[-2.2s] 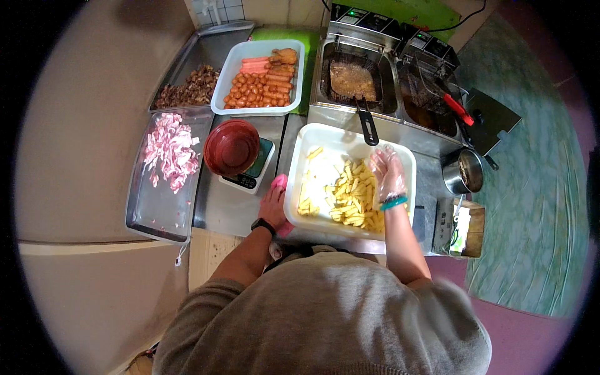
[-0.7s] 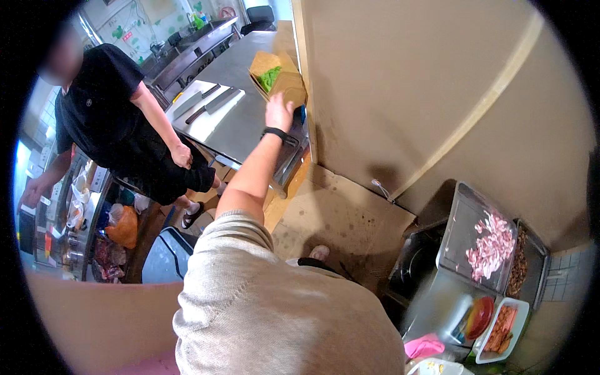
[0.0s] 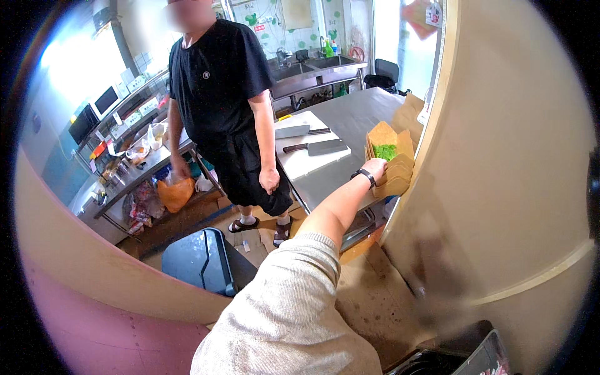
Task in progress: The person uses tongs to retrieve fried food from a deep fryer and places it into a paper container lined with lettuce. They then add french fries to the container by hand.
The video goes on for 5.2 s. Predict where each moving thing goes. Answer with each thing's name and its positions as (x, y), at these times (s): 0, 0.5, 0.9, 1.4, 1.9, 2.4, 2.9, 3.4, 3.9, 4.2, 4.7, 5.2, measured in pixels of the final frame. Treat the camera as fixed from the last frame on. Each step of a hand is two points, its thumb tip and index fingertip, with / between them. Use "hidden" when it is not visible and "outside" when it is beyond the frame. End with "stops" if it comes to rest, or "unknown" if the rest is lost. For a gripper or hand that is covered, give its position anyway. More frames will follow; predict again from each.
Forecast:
brown paper box lined with lettuce: (388, 150) (391, 129) (470, 243) outside hidden hidden hidden hidden outside outside outside outside
left hand: (384, 168)/(383, 169) (389, 148)/(386, 150) (425, 271)/(428, 267) outside outside outside outside unknown
right hand: (412, 322)/(417, 319) (415, 338)/(419, 337) outside outside unknown

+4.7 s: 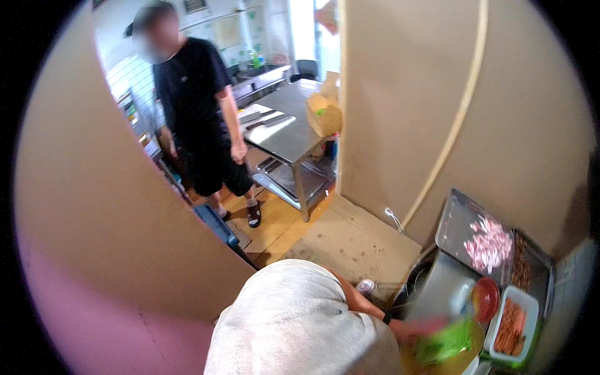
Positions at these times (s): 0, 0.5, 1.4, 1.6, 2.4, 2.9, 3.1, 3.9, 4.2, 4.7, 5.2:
brown paper box lined with lettuce: (442, 343) (432, 337) (447, 309) (444, 308) (449, 307) (451, 303) (451, 306) (448, 300) (448, 302) (451, 304) (451, 309)
left hand: (419, 346)/(443, 317) (409, 335)/(414, 330) (422, 304)/(425, 308) (420, 304)/(422, 306) (426, 302)/(429, 306) (426, 298)/(428, 304) (425, 300)/(427, 306) (423, 296)/(424, 303) (424, 298)/(426, 305) (425, 301)/(429, 308) (424, 307)/(431, 308)
right hand: (417, 328)/(428, 324) (408, 362)/(419, 361) (447, 364)/(455, 363) (444, 361)/(448, 360) (425, 351)/(428, 346) outside/(427, 374) (416, 362)/(423, 349) (415, 346)/(414, 346) (422, 343)/(418, 346) (431, 365)/(425, 365) unknown

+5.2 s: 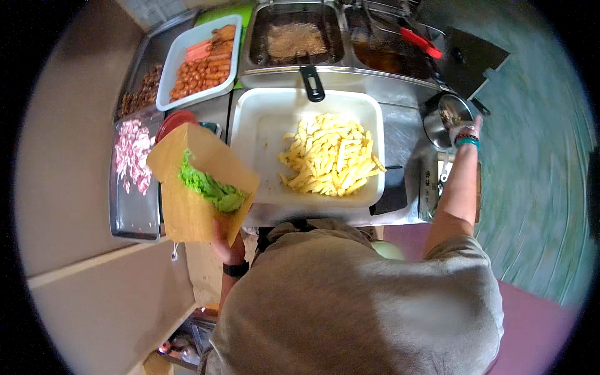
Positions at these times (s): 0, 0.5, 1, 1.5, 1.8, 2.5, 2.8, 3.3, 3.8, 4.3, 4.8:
brown paper box lined with lettuce: (204, 183) (196, 190) (191, 197) (193, 191) (206, 191) (193, 202) (193, 201) (195, 199) (198, 193) (205, 190) (214, 182)
left hand: (218, 224)/(216, 208) (223, 223)/(218, 213) (209, 231)/(214, 217) (212, 223)/(214, 212) (223, 224)/(221, 213) (213, 231)/(212, 218) (212, 231)/(212, 220) (214, 229)/(214, 218) (214, 224)/(216, 213) (230, 223)/(227, 215) (226, 221)/(228, 209)
right hand: (475, 111)/(459, 106) (342, 129)/(339, 120) (281, 164)/(285, 161) (282, 159)/(285, 155) (308, 103)/(301, 107) (279, 178)/(284, 176) (275, 178)/(276, 177) (278, 185)/(278, 184) (283, 195)/(283, 189) (396, 121)/(397, 118) (458, 114)/(466, 107)

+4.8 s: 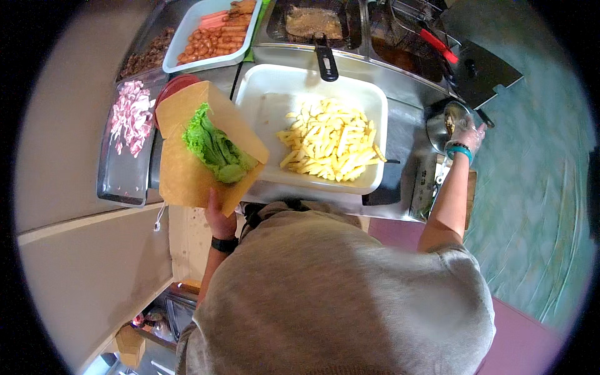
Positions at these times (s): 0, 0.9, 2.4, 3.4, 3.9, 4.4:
brown paper box lined with lettuce: (211, 147) (217, 150) (210, 140) (228, 60) (220, 63) (220, 63)
left hand: (217, 192)/(220, 180) (216, 192)/(222, 183) (209, 180)/(214, 167) (220, 79)/(221, 80) (263, 142)/(238, 117) (321, 185)/(320, 175)
right hand: (461, 120)/(469, 116) (361, 119)/(364, 118) (356, 109)/(331, 99) (347, 120)/(322, 113) (333, 114)/(316, 104) (343, 108)/(321, 102)

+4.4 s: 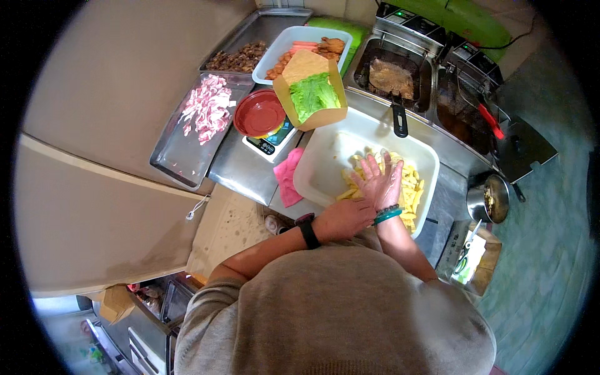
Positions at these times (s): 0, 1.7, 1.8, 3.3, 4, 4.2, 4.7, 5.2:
metal tongs with red handle: (486, 113) (408, 82) (404, 83) (422, 78) (410, 85) (415, 86) (406, 85) (411, 87)
left hand: (370, 223)/(371, 215) (345, 201)/(335, 198) (345, 201)/(335, 198) unknown
right hand: (404, 162)/(385, 153) (423, 95)/(433, 92) (419, 95)/(428, 93) (448, 94)/(452, 83) (421, 95)/(429, 91) (438, 95)/(444, 93) (415, 98)/(421, 94) (431, 98)/(436, 89)

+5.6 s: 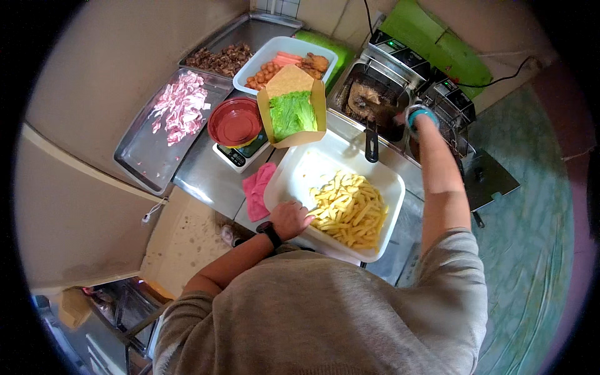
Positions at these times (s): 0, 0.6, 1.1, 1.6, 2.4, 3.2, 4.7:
brown paper box lined with lettuce: (292, 109) (292, 109) (292, 109) (295, 109) (281, 161) (297, 160) (294, 156)
metal tongs with red handle: (382, 111) (402, 122) (394, 110) (403, 113) (388, 107) (397, 115) (401, 111)
left hand: (312, 219)/(301, 216) (314, 218)/(304, 215) (277, 164)/(265, 153) (280, 129)/(282, 129) (256, 188)/(262, 181) (267, 181)/(275, 176) (265, 184)/(269, 180)
right hand: (400, 120)/(408, 117) (424, 134)/(429, 126) (412, 127)/(419, 122) (426, 127)/(429, 128) (407, 125)/(414, 124) (414, 140)/(423, 131) (419, 131)/(426, 128)

